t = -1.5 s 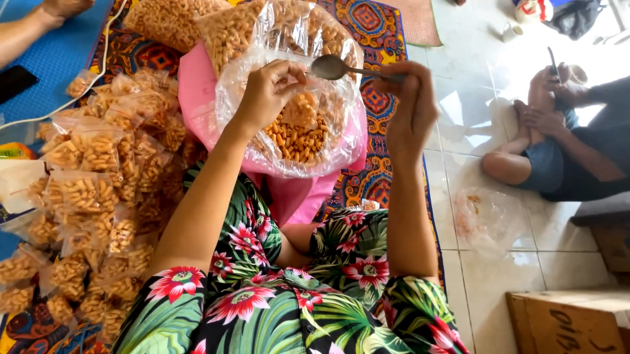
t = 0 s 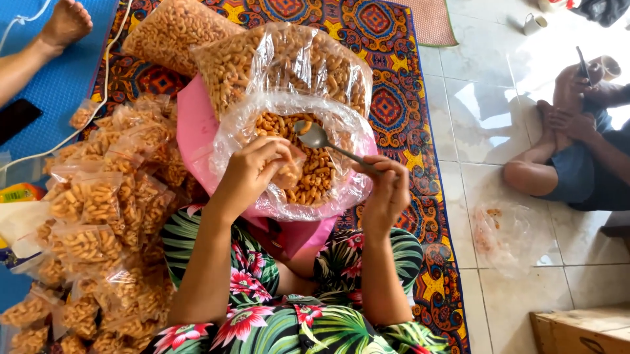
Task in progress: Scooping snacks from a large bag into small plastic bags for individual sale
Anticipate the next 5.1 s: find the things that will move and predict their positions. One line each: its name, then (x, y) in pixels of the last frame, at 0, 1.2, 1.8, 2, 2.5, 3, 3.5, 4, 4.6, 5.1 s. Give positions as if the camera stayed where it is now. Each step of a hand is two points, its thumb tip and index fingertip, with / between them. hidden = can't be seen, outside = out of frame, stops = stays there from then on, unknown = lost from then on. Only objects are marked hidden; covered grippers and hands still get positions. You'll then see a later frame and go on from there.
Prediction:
small plastic bag filled with snacks: (287, 169) (301, 190) (317, 196) (305, 214) (103, 239) (68, 201) hidden hidden hidden hidden
empty small clear plastic bag: hidden hidden hidden hidden hidden hidden (208, 167) (180, 158) (294, 179) (314, 188)
left hand: (288, 160)/(290, 161) (299, 176)/(295, 155) (324, 192)/(320, 188) (304, 203)/(305, 199) (82, 227)/(85, 216) (111, 199)/(99, 194) (205, 160)/(193, 159) (166, 151)/(150, 144) (302, 191)/(304, 169) (232, 157)/(198, 132)
right hand: (392, 170)/(373, 164) (326, 180)/(323, 181) (334, 194)/(334, 200) (333, 204)/(332, 211) (311, 228)/(306, 229) (281, 223)/(291, 203) (310, 184)/(303, 198) (319, 192)/(314, 193) (315, 195)/(317, 190) (340, 190)/(334, 196)

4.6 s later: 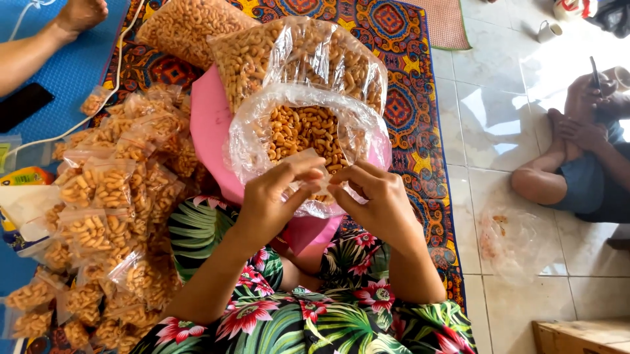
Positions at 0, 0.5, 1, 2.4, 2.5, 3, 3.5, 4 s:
empty small clear plastic bag: (311, 172) (328, 182) (329, 185) (341, 193) (343, 194) (346, 192) (352, 194) (291, 180)
left hand: (318, 184)/(322, 162) (248, 148)/(214, 123) (301, 173)/(301, 135) (331, 190)/(336, 187) (335, 200)/(339, 199) (347, 207)/(342, 201) (351, 193)/(347, 191) (287, 164)/(286, 158)
right hand: (332, 188)/(333, 184) (354, 184)/(348, 190) (349, 181)/(343, 185) (343, 196)/(348, 194) (340, 197)/(349, 196) (350, 189)/(355, 193) (368, 170)/(365, 179) (400, 151)/(374, 149)

